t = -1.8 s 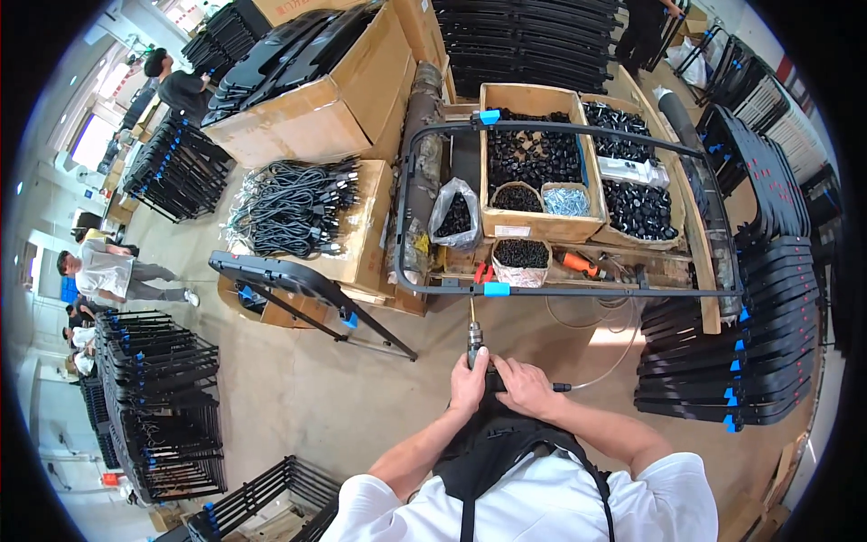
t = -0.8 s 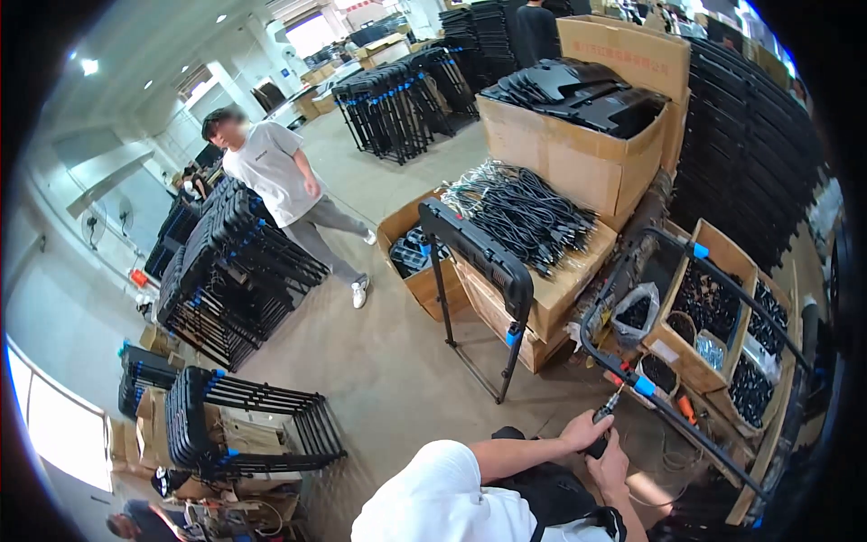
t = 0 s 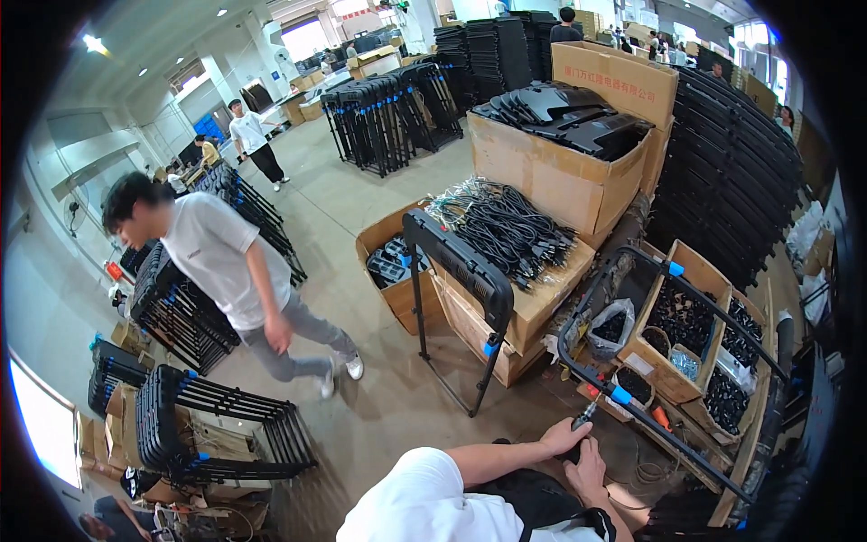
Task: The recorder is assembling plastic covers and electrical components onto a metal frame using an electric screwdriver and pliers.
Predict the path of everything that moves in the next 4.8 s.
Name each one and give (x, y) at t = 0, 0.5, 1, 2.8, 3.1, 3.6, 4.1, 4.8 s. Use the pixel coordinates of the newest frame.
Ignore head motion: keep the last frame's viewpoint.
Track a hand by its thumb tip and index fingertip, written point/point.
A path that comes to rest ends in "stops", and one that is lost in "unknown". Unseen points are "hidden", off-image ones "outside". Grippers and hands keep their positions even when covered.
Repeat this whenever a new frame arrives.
black and silver power screwdriver: (583, 424) (573, 430) (588, 439) (600, 437) (594, 439) (573, 454) (680, 493) (708, 473)
left hand: (590, 425)/(576, 429) (579, 431)/(567, 438) (594, 441)/(580, 450) (605, 441)/(586, 440) (604, 443)/(586, 441) (578, 460)/(563, 467) (692, 427)/(690, 426) (736, 389)/(734, 383)
right hand: (568, 464)/(582, 440) (559, 469)/(573, 448) (571, 479)/(591, 459) (579, 471)/(597, 446) (579, 474)/(593, 449) (561, 494)/(577, 472) (657, 511)/(674, 505) (690, 502)/(691, 500)

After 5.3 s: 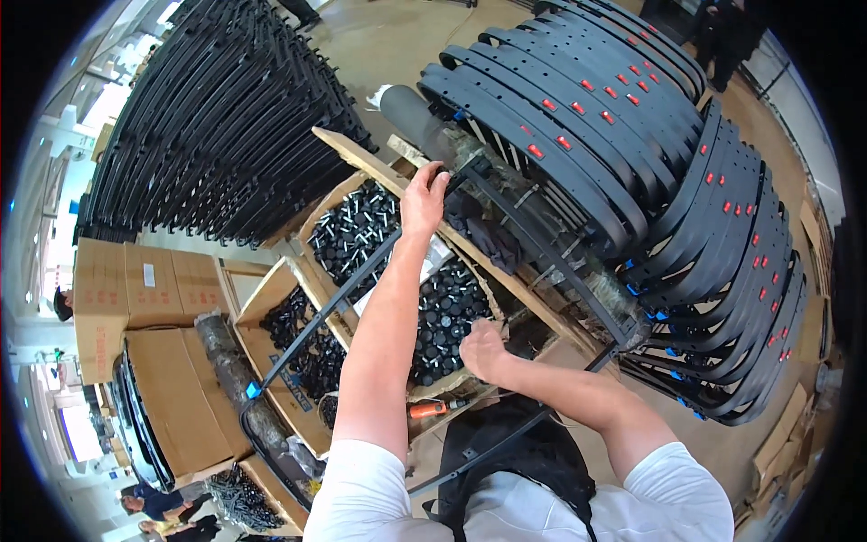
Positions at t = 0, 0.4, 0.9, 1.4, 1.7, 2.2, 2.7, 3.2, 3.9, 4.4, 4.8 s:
black U-shaped metal frame with blue clips: (344, 291) (353, 278) (360, 273) (355, 275) (344, 285) (337, 296) (339, 298) (336, 297) (332, 311) stops
black round threaded foot: (438, 171) (455, 170) (453, 166) (465, 163) (454, 163) (454, 164) (458, 168) (461, 159) hidden hidden hidden
black round threaded foot: hidden (467, 328) (575, 378) (626, 354) (621, 352) (625, 335) (638, 351) (637, 343) hidden hidden hidden
left hand: (442, 175)/(436, 166) (457, 177)/(454, 162) (453, 173)/(451, 159) (461, 166)/(471, 158) (458, 168)/(462, 157) (459, 166)/(462, 156) (464, 169)/(464, 159) (462, 166)/(464, 153) (443, 159)/(412, 138) (478, 166)/(447, 144) (482, 164)/(476, 162)
right hand: (472, 353)/(476, 354) (471, 349)/(469, 342) (572, 389)/(570, 370) (627, 369)/(627, 350) (621, 365)/(620, 348) (618, 345)/(634, 333) (623, 374)/(642, 361) (636, 364)/(643, 365) (618, 342)/(635, 354) (619, 341)/(638, 352) (621, 352)/(641, 347)

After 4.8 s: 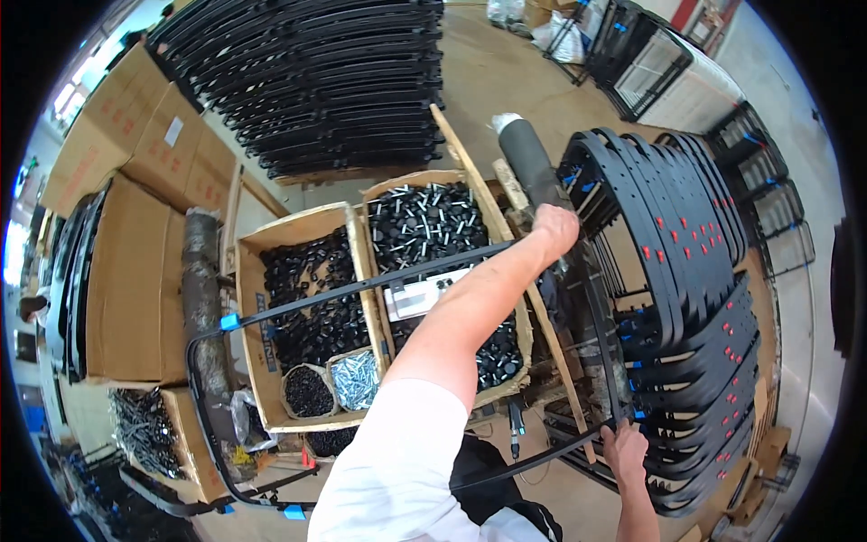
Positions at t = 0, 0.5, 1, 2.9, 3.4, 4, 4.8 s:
black U-shaped metal frame with blue clips: (363, 285) (356, 288) (346, 277) (346, 277) (346, 277) (316, 306) (342, 291)
black round threaded foot: hidden hidden hidden hidden hidden (366, 478) (400, 490)
left hand: (573, 233)/(567, 229) (570, 239)/(558, 221) (520, 220)/(522, 214) (355, 431)/(353, 421) (367, 445)/(366, 431) (373, 485)/(373, 466) (406, 499)/(400, 483)
right hand: (607, 433)/(622, 434) (610, 420)/(621, 431) (589, 336)/(598, 334) (430, 212)/(419, 207) (423, 191)/(424, 182) (391, 279)/(382, 257) (352, 266)/(365, 251)

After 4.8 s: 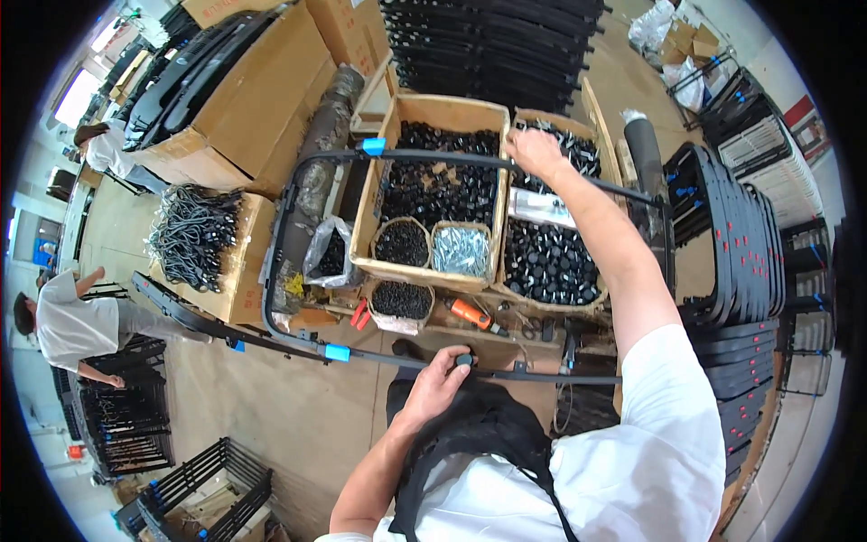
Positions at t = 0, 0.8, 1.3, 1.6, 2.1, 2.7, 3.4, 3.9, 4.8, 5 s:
black U-shaped metal frame with blue clips: (488, 161) (482, 159) (480, 155) (483, 158) (484, 160) (471, 155) (479, 156) (484, 161) (472, 159) (478, 157)
black round threaded foot: (463, 359) (501, 373) (496, 349) (514, 360) (512, 361) (509, 361) hidden hidden hidden hidden
left hand: (467, 369)/(465, 354) (499, 385)/(506, 369) (501, 370)/(509, 361) (515, 374)/(518, 370) (508, 377)/(517, 364) (508, 375)/(514, 358) (506, 389)/(515, 364) (509, 389)/(512, 369) (512, 387)/(513, 363) (509, 386)/(517, 363)
right hand: (504, 147)/(515, 144) (512, 144)/(513, 134) (527, 149)/(524, 136) (520, 145)/(530, 137) (510, 141)/(535, 140) (515, 155)/(525, 137) (514, 148)/(539, 149) (528, 158)/(540, 150) (517, 159)/(544, 155) (534, 176)/(552, 159)

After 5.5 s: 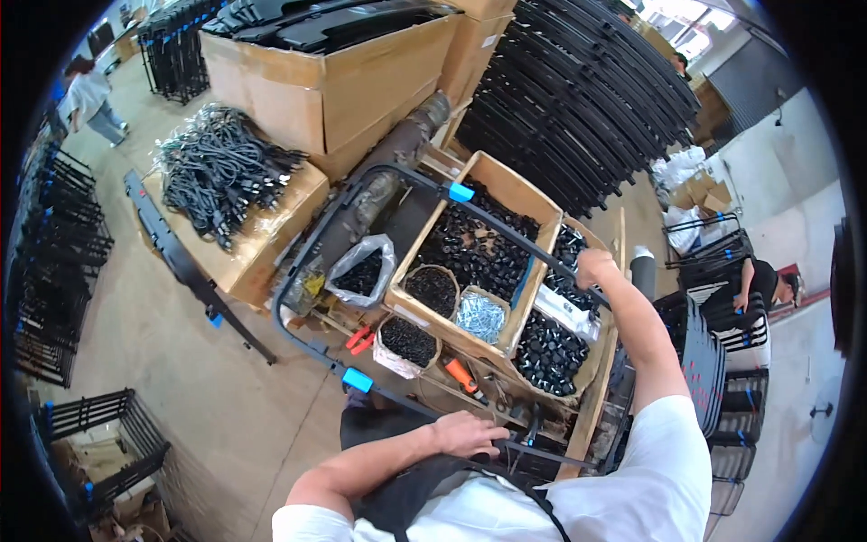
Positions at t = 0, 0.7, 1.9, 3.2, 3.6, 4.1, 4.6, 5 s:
black U-shaped metal frame with blue clips: (535, 251) (541, 252) (530, 244) (558, 258) (559, 263) (550, 256) (555, 257) (558, 257)
black power cord: hidden hidden hidden (177, 127) (146, 57) (354, 334) (365, 338) (372, 340)
left hand: (495, 455)/(504, 436) (498, 458)/(506, 433) (507, 452)/(511, 433) (183, 127)/(188, 129) (147, 81)/(159, 60) (355, 358)/(353, 354) (364, 360)/(357, 352) (368, 359)/(362, 349)
right hand: (588, 287)/(589, 288) (582, 267)/(582, 263) (557, 257)/(570, 252) (514, 447)/(528, 437) (524, 457)/(528, 450) (514, 453)/(516, 452) (516, 452)/(518, 449) (514, 461)/(520, 460)

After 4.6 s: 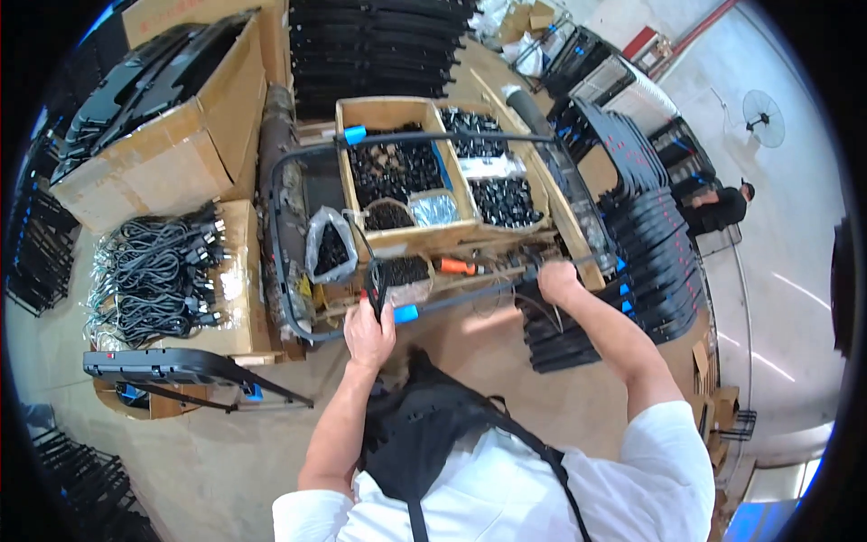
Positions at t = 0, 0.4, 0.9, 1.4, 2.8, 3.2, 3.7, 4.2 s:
black power cord: (374, 290) (379, 287) (380, 285) (387, 298) (447, 323) (432, 353) (380, 373) (369, 379)
left hand: (388, 305)/(378, 305) (390, 301)/(379, 300) (390, 303)/(377, 304) (393, 320)/(389, 317) (374, 304)/(383, 297) (384, 356)/(382, 348) (345, 359)/(352, 365) (340, 354)/(349, 358)
right hand: (541, 279)/(541, 277) (546, 287)/(549, 284) (536, 279)/(537, 273) (465, 262)/(472, 267) (475, 334)/(451, 329) (460, 360)/(445, 347) (406, 379)/(395, 368) (379, 389)/(375, 392)

